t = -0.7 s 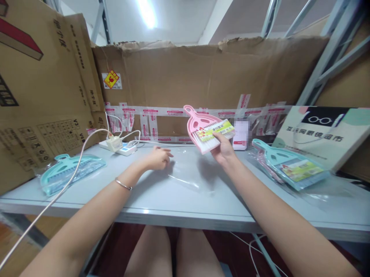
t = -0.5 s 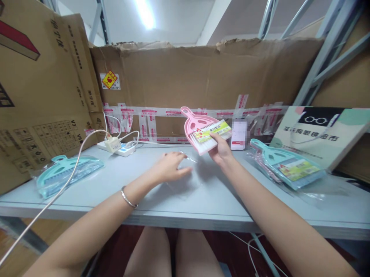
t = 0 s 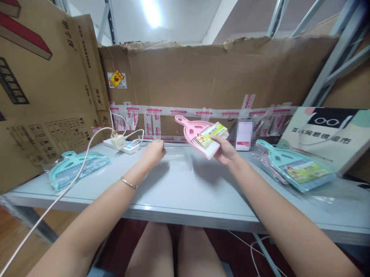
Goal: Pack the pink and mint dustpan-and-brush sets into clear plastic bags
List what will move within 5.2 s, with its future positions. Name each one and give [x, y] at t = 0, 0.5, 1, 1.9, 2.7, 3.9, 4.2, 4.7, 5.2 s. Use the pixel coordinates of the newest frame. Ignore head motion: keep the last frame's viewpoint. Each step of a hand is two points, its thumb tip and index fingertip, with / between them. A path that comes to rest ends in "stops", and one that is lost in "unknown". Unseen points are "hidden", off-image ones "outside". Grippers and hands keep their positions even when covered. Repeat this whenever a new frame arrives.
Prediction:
pink dustpan: [198, 135] [188, 154] [180, 160] [178, 164] [186, 147] [183, 144] [183, 141] [184, 147] [183, 145]
pink brush with white bristles: [202, 137] [192, 154] [183, 160] [180, 164] [188, 148] [184, 145] [183, 143] [186, 147] [184, 144]
green and yellow label card: [210, 135] [199, 147] [190, 154] [189, 162] [195, 149] [175, 141] [176, 137] [181, 141] [178, 141]
clear plastic bag: [175, 158] [166, 141] [167, 142] [175, 148] [179, 134] [181, 142] [180, 139] [184, 150] [183, 150]
left hand: [162, 150]/[163, 150] [157, 141]/[159, 143] [168, 145]/[168, 147] [174, 152]/[174, 153] [157, 137]/[159, 139] [171, 145]/[171, 145] [170, 143]/[170, 142] [178, 148]/[178, 148] [176, 148]/[176, 148]
right hand: [208, 137]/[206, 132] [198, 150]/[194, 146] [189, 156]/[186, 151] [189, 157]/[184, 155] [200, 146]/[199, 143] [193, 147]/[191, 149] [197, 145]/[200, 147] [193, 150]/[195, 150] [194, 152]/[194, 149]

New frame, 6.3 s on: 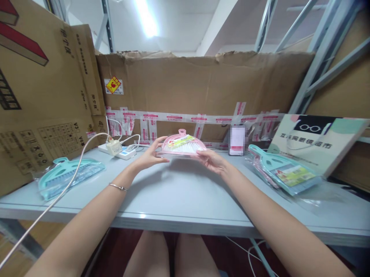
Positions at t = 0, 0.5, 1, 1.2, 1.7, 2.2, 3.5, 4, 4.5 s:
pink dustpan: [182, 145] [181, 139] [179, 143] [179, 145] [179, 147] [176, 153] [180, 155] [176, 155] [175, 152]
pink brush with white bristles: [183, 145] [182, 142] [181, 145] [180, 147] [180, 149] [177, 156] [183, 156] [180, 156] [179, 154]
green and yellow label card: [180, 142] [177, 138] [177, 144] [177, 147] [177, 149] [174, 156] [192, 157] [189, 158] [194, 158]
clear plastic bag: [181, 148] [180, 142] [180, 148] [179, 151] [179, 152] [177, 160] [113, 128] [92, 135] [64, 145]
left hand: [167, 162]/[168, 139] [167, 148]/[160, 151] [169, 161]/[168, 151] [167, 163]/[168, 154] [166, 164]/[167, 156] [167, 153]/[168, 154] [102, 123]/[111, 123] unknown
right hand: [197, 153]/[194, 147] [196, 148]/[190, 143] [193, 157]/[194, 149] [193, 161]/[192, 153] [192, 163]/[191, 156] [189, 158]/[188, 155] [189, 156]/[191, 150] [188, 156]/[189, 151] [192, 157]/[190, 152]

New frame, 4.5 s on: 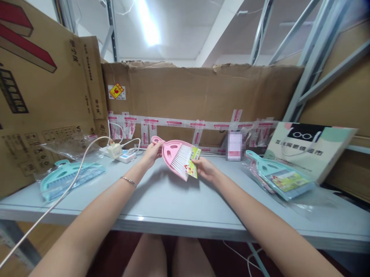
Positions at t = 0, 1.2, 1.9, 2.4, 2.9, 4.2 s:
pink dustpan: [175, 156] [167, 169] [161, 156] [159, 163] [159, 164] [156, 164]
pink brush with white bristles: [179, 158] [176, 168] [185, 169] [186, 168] [190, 169] [190, 169]
green and yellow label card: [193, 162] [215, 167] stops
mint dustpan: [280, 177] [280, 177] [280, 177] [280, 177] [280, 177] [246, 149]
mint brush with blue bristles: [284, 179] [284, 179] [284, 179] [284, 179] [284, 179] [250, 151]
green and yellow label card: [290, 181] [290, 181] [290, 181] [290, 181] [290, 181] [253, 150]
clear plastic bag: [289, 186] [289, 186] [289, 186] [289, 186] [289, 186] [252, 156]
left hand: [166, 142]/[165, 143] [170, 146]/[168, 141] [157, 160]/[150, 160] [144, 177]/[151, 177] [148, 175]/[148, 174] [166, 150]/[166, 153]
right hand: [191, 161]/[189, 157] [175, 158]/[179, 155] [188, 170]/[188, 172] [191, 173]/[180, 174] [208, 164]/[203, 161] [269, 142]/[272, 146]

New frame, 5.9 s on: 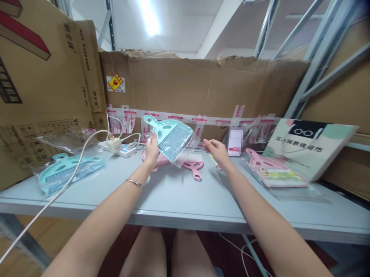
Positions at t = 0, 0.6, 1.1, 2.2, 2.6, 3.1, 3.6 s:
mint dustpan: [170, 136] [178, 150] [182, 147] [175, 151] [156, 138] [162, 156] [160, 155]
mint brush with blue bristles: [173, 139] [182, 152] [185, 150] [184, 157] [196, 140] [185, 159] [189, 159]
clear plastic bag: [175, 144] [147, 130] [75, 128] [73, 134] stops
left hand: [154, 131]/[160, 135] [133, 121]/[144, 125] [71, 122]/[53, 113] [178, 156]/[177, 142] [156, 137]/[142, 133] [163, 168]/[157, 160] [162, 162]/[158, 155]
right hand: [203, 141]/[205, 147] [187, 151]/[188, 149] [190, 148]/[192, 147] [176, 154]/[178, 149] [202, 146]/[193, 145] [195, 163]/[184, 161] [210, 150]/[203, 149]

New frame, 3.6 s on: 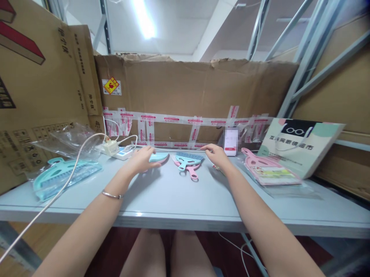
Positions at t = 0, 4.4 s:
mint dustpan: [157, 157] [143, 156]
pink dustpan: [267, 168] [185, 158]
pink brush with white bristles: [271, 172] [188, 161]
green and yellow label card: [275, 173] [194, 162]
clear plastic bag: [279, 179] [187, 167]
left hand: [160, 164]/[155, 157] [155, 149]/[158, 150]
right hand: [207, 151]/[200, 150] [203, 173]/[199, 175]

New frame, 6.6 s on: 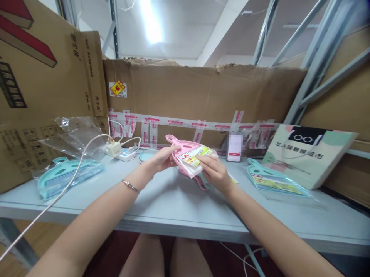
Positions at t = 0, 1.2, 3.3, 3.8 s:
pink dustpan: [187, 155] [179, 154] [156, 158] [156, 158]
green and yellow label card: [197, 156] [226, 170] stops
left hand: [182, 145]/[185, 149] [178, 143]/[178, 133] [202, 188]/[204, 185] [200, 173]/[205, 169]
right hand: [201, 166]/[195, 165] [178, 149]/[181, 146] [249, 162]/[251, 159] [300, 182]/[304, 186]

